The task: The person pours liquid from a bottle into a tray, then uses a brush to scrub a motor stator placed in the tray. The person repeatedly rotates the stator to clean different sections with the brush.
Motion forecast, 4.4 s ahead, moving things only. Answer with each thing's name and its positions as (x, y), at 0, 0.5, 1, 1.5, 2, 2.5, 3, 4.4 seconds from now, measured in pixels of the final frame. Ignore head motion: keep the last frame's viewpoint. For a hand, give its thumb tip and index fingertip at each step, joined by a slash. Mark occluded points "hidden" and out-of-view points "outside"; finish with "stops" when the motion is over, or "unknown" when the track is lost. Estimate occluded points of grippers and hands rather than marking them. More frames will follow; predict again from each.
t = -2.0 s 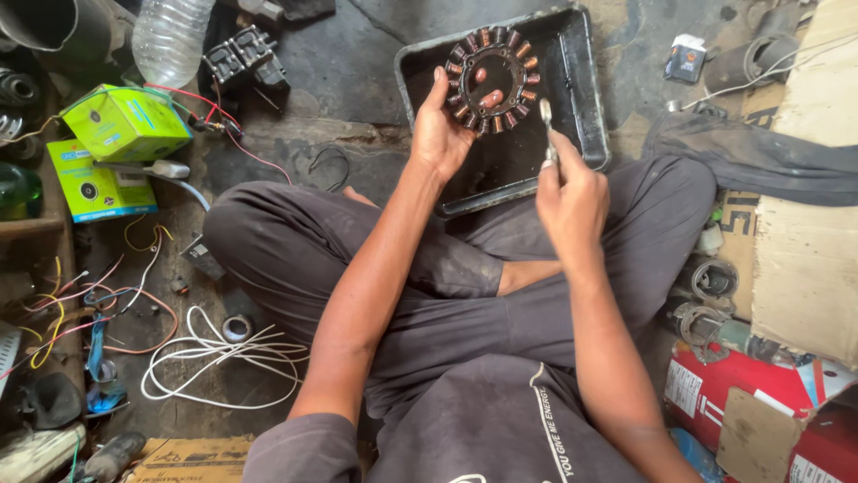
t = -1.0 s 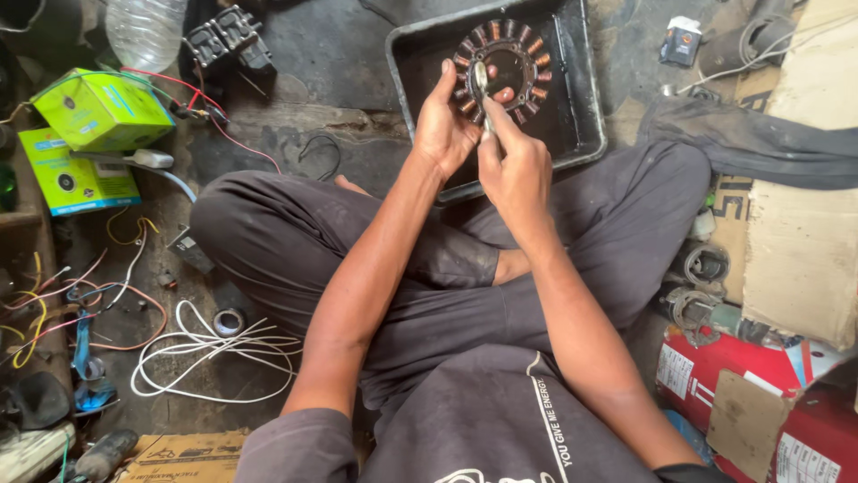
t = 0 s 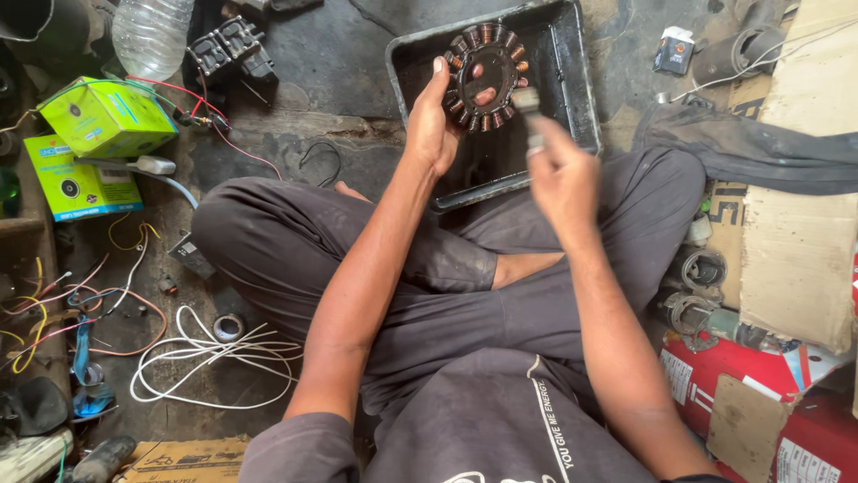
round copper-wound motor stator: (484, 76) (486, 67) (510, 75) (517, 89) (475, 79) (465, 87) (486, 96) (491, 112)
small cleaning brush: (531, 118) (543, 119) (471, 120) (486, 95) (531, 121) (501, 149) (457, 113) (469, 124)
left hand: (434, 60)/(469, 59) (434, 56)/(465, 52) (454, 66)/(487, 70) (462, 75)/(492, 81) (440, 70)/(466, 70) (424, 64)/(459, 74) (429, 70)/(458, 93) (451, 90)/(487, 99)
right hand: (539, 150)/(538, 126) (547, 159)/(549, 128) (476, 159)/(478, 116) (487, 146)/(488, 111) (539, 151)/(534, 123) (510, 163)/(507, 149) (463, 160)/(460, 123) (476, 161)/(473, 126)

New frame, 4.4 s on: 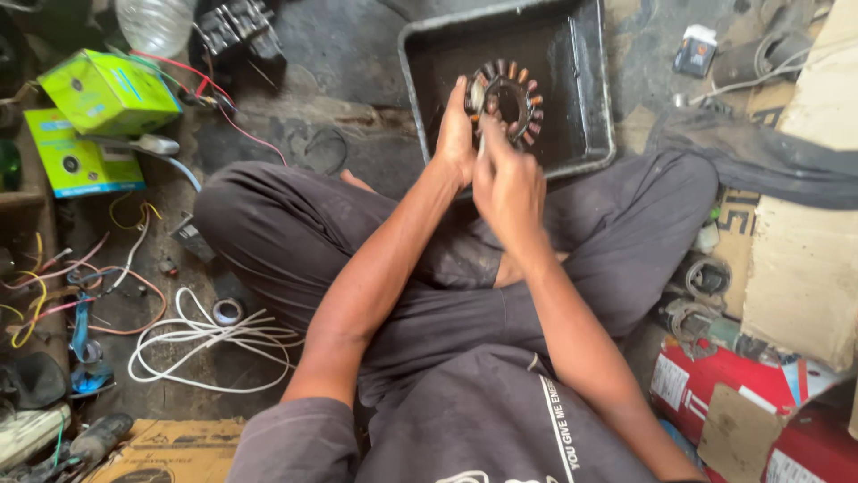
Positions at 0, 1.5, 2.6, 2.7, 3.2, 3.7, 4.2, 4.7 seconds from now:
round copper-wound motor stator: (503, 105) (497, 95) (504, 99) (500, 97) (493, 92) (484, 85) (498, 63) (502, 76)
small cleaning brush: (480, 117) (527, 145) (494, 92) (491, 92) (518, 154) (543, 116) (460, 103) (472, 92)
left hand: (463, 80)/(500, 91) (485, 87)/(507, 108) (460, 70)/(496, 97) (461, 66)/(491, 100) (502, 93)/(486, 96) (452, 43)/(481, 61) (433, 43)/(477, 60) (446, 58)/(488, 76)
right hand: (485, 156)/(484, 119) (532, 159)/(526, 143) (486, 140)/(488, 96) (496, 132)/(497, 94) (527, 164)/(524, 154) (543, 145)/(542, 116) (469, 143)/(468, 102) (474, 137)/(474, 97)

